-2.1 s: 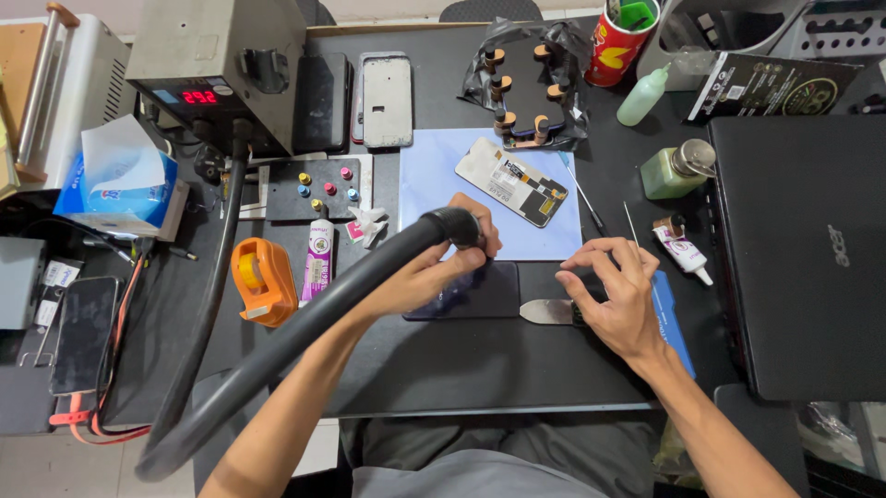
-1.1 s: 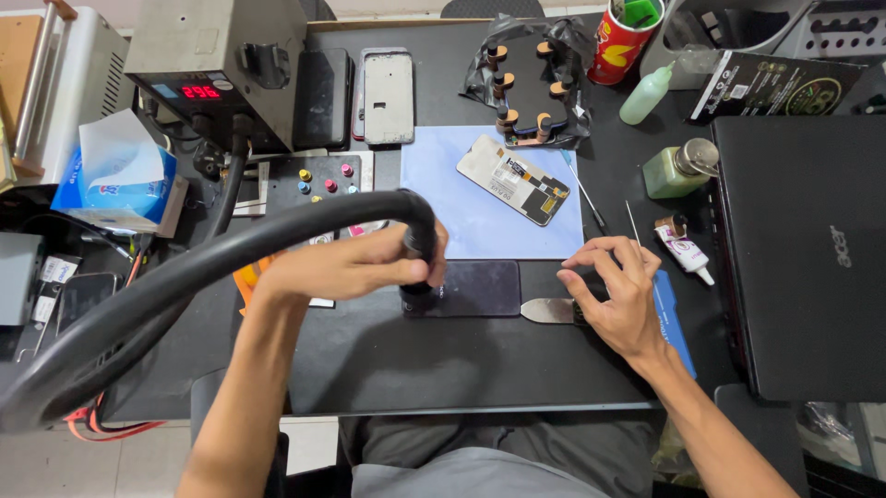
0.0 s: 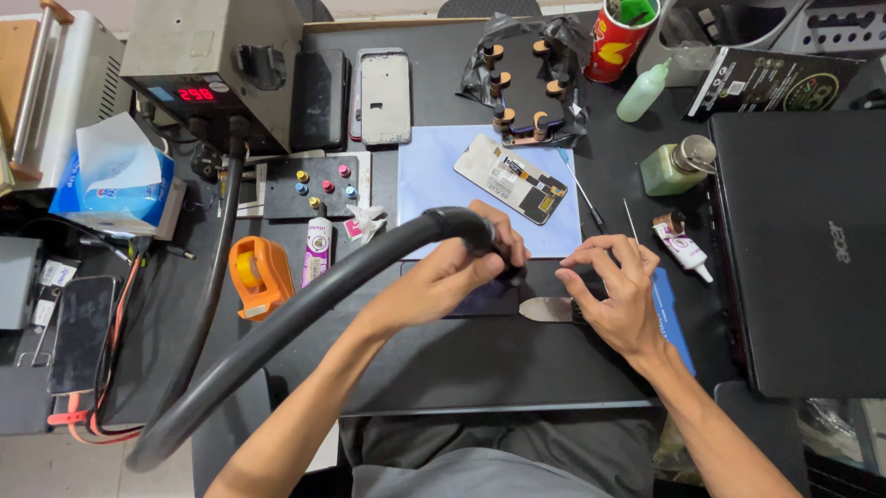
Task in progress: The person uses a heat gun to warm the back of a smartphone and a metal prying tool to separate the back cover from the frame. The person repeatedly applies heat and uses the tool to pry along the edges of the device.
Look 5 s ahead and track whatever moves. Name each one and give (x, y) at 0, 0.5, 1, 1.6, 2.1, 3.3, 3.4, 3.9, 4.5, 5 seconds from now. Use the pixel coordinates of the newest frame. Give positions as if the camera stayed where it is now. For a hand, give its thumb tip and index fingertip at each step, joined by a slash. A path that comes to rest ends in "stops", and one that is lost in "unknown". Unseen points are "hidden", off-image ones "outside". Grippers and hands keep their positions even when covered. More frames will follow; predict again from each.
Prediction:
black heat gun handpiece with hose: (482, 237) (446, 216) (387, 204) (427, 251) (491, 262) (426, 209) (413, 207) (415, 245) (486, 260) (484, 246)
left hand: (503, 264)/(502, 246) (467, 241)/(471, 225) (402, 228)/(408, 214) (431, 285)/(439, 283) (504, 305)/(505, 299) (442, 236)/(447, 221) (429, 231)/(437, 220) (421, 278)/(425, 281) (499, 307)/(505, 300) (507, 277)/(505, 259)

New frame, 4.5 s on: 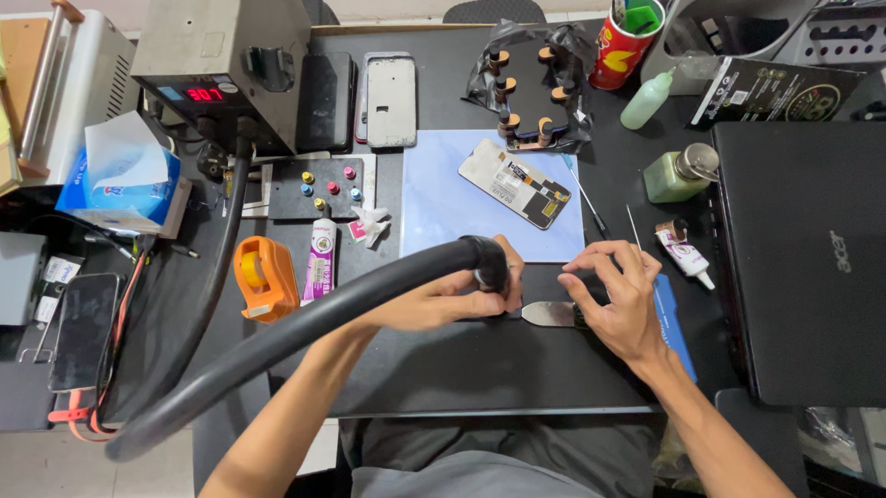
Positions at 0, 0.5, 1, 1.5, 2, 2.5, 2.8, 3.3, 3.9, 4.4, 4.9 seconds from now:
black heat gun handpiece with hose: (490, 264) (488, 250) (449, 220) (399, 209) (416, 244) (485, 260) (493, 253) (468, 232) (405, 221) (412, 253) (480, 274)
left hand: (503, 310)/(508, 304) (511, 280)/(509, 263) (469, 248)/(473, 229) (416, 235)/(422, 221) (421, 279)/(427, 272) (502, 303)/(506, 297) (515, 292)/(522, 276) (489, 257)/(489, 240) (424, 252)/(432, 238) (415, 293)/(422, 288) (491, 319)/(500, 302)

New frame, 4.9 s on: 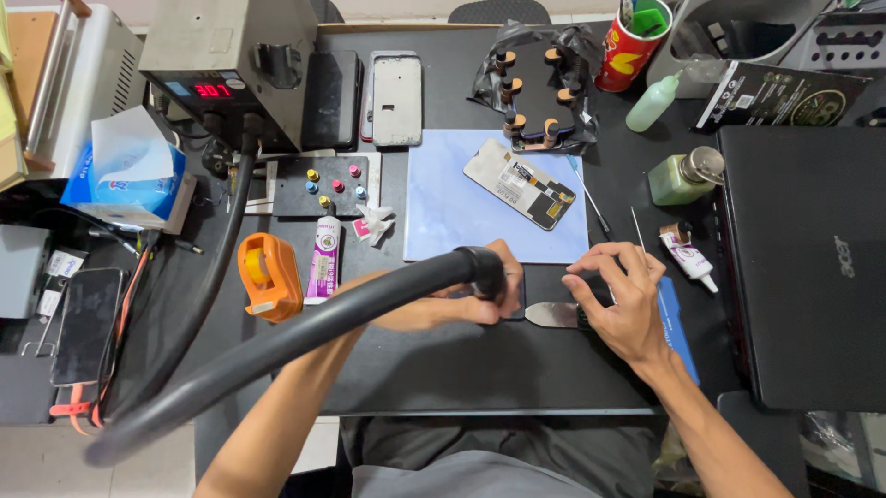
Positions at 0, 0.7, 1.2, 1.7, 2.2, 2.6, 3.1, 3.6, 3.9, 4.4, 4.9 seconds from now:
black heat gun handpiece with hose: (486, 274) (490, 241) (458, 222) (406, 220) (442, 260) (486, 266) (468, 247) (447, 182) (338, 71) (276, 43) (291, 73)
left hand: (496, 318)/(505, 301) (516, 270)/(517, 259) (480, 258)/(480, 250) (424, 256)/(426, 247) (450, 306)/(453, 302) (497, 307)/(508, 290) (508, 259)/(505, 231) (437, 228)/(490, 182) (336, 222)/(323, 154) (414, 340)/(417, 282) (437, 338)/(444, 307)
right hand: (566, 282)/(577, 272) (566, 282)/(578, 270) (566, 283)/(577, 271) (565, 281)/(575, 271) (566, 282)/(575, 272) (565, 282)/(576, 272) (579, 276)/(585, 272) (470, 255)/(448, 262) (346, 181)/(338, 178) (286, 138)/(290, 141) (308, 168)/(322, 164)

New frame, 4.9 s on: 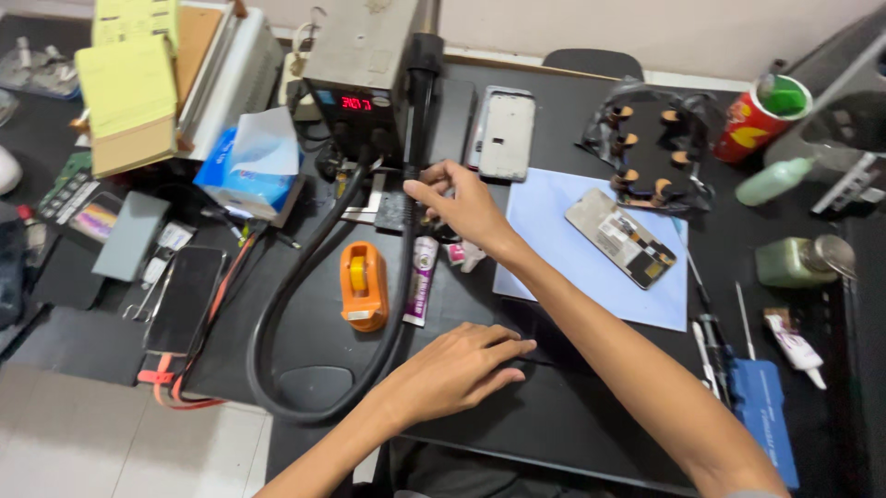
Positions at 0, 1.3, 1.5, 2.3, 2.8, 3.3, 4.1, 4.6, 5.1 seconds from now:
black heat gun handpiece with hose: (421, 97) (440, 115) stops
left hand: (519, 379)/(528, 348) (545, 371)/(570, 314) (546, 372)/(570, 313) (547, 371)/(572, 310) (501, 367)/(514, 276) (480, 356)/(511, 283) stops
right hand: (412, 186)/(422, 183) (631, 400)/(633, 366) (630, 400)/(633, 365) (629, 397)/(629, 363) (643, 411)/(651, 360) (643, 404)/(646, 369) (638, 402)/(642, 369) (639, 399)/(640, 368) (640, 395)/(639, 365)

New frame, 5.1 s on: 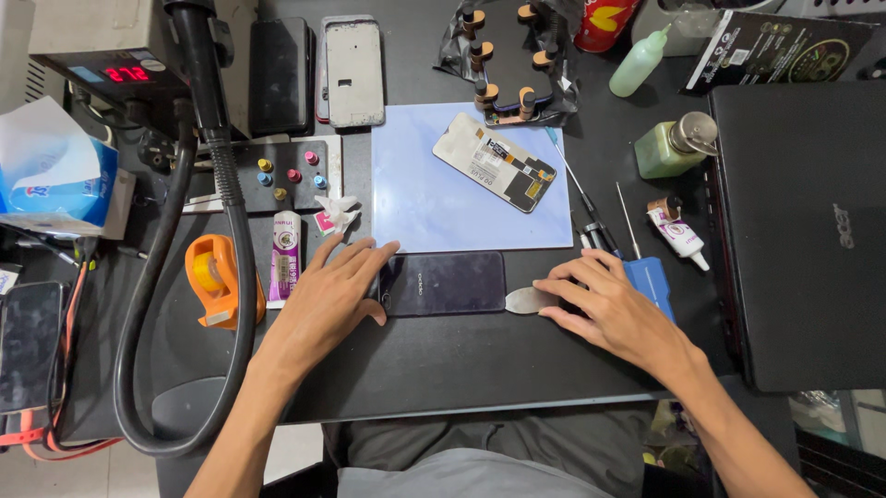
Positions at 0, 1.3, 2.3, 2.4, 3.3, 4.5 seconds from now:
black heat gun handpiece with hose: (202, 71) (202, 71) (202, 71) (202, 71) (202, 71) (443, 212)
left hand: (383, 317)/(393, 243) (383, 317)/(391, 246) (384, 317)/(392, 249) (382, 317)/(392, 251) (185, 100)/(178, 78) (381, 154)/(442, 164)
right hand: (546, 318)/(541, 289) (540, 331)/(539, 297) (541, 325)/(537, 294) (540, 325)/(536, 292) (552, 303)/(556, 264) (590, 265)/(597, 233)

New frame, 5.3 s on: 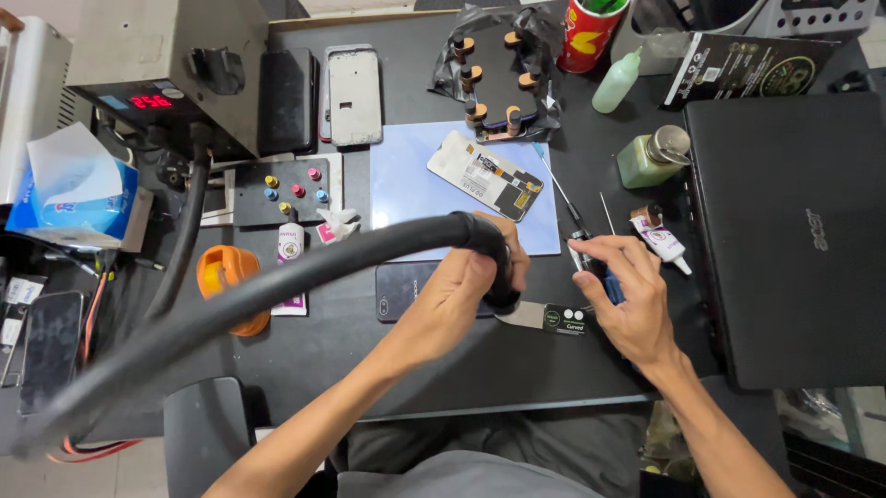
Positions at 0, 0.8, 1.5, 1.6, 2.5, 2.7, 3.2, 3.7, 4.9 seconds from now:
black heat gun handpiece with hose: (493, 256) (477, 242) (478, 246) (484, 249) (479, 244) (480, 237) (487, 241) (499, 251) (498, 236)
left hand: (483, 257)/(514, 257) (479, 249)/(497, 262) (476, 253)/(499, 261) (477, 256)/(509, 258) (485, 253)/(505, 238) (475, 244)/(506, 240) (486, 250)/(509, 249) (489, 254)/(521, 251) (499, 250)/(513, 261)

